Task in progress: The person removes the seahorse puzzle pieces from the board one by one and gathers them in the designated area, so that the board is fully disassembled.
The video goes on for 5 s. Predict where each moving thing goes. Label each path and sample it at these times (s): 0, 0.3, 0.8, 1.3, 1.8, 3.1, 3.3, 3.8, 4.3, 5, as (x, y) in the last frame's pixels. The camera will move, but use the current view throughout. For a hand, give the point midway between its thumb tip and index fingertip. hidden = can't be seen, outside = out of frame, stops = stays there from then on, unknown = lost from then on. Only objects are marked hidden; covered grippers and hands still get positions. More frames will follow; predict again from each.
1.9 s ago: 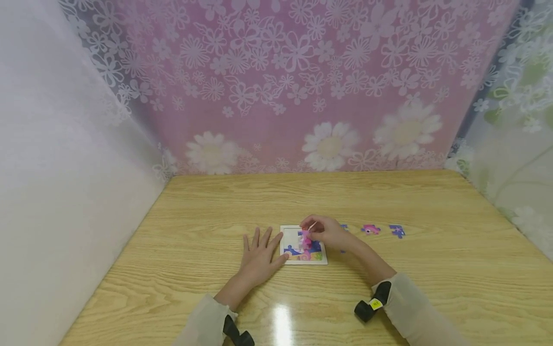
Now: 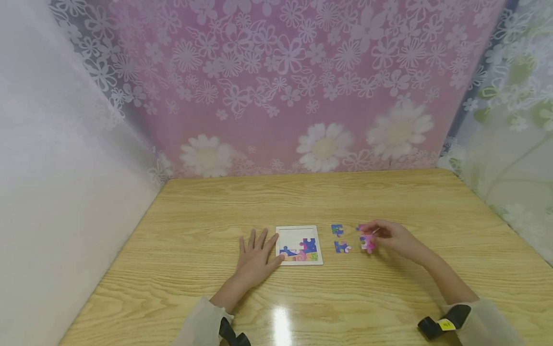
right hand: (369, 233) (374, 236) (374, 239) (374, 239) (373, 242) (374, 240) (374, 240) (375, 240) (375, 239) (357, 232)

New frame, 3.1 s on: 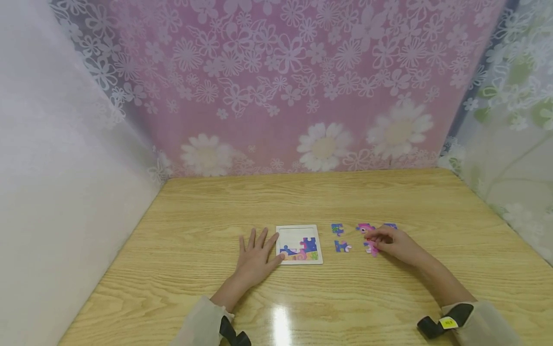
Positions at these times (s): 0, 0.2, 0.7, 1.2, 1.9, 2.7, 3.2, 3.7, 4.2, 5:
right hand: (374, 240) (375, 239) (375, 239) (375, 238) (357, 231) (316, 234) (314, 240) stops

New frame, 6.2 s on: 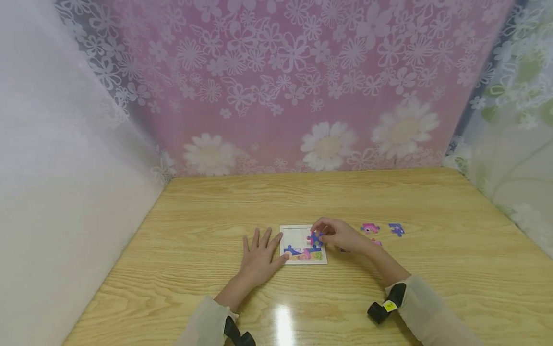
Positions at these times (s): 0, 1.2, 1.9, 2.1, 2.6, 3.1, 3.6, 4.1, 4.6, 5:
blue puzzle piece with pink tab: (315, 239) (353, 234) (375, 235) (380, 235) (393, 237) (402, 242) (406, 246) stops
right hand: (320, 235) (357, 228) (379, 227) (384, 228) (395, 231) (403, 233) (409, 237) stops

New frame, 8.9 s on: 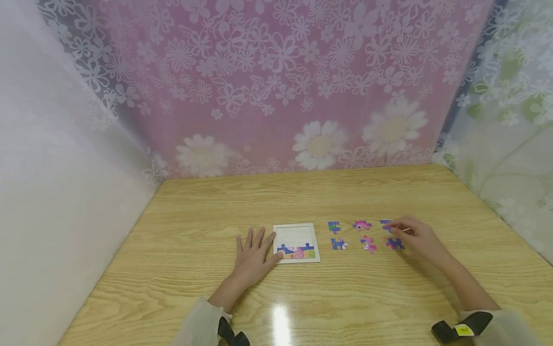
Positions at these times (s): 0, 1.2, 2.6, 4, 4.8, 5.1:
right hand: (393, 228) (307, 230) (289, 247) (289, 246) (288, 243) (289, 240)

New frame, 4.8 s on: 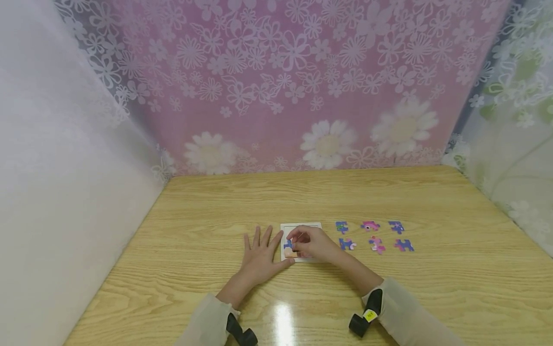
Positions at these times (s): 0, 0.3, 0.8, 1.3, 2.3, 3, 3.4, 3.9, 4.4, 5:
peach and blue corner puzzle piece: (290, 249) (291, 247) (307, 244) (333, 245) (352, 262) (351, 266) stops
right hand: (295, 242) (297, 239) (313, 235) (339, 237) (357, 253) (357, 259) stops

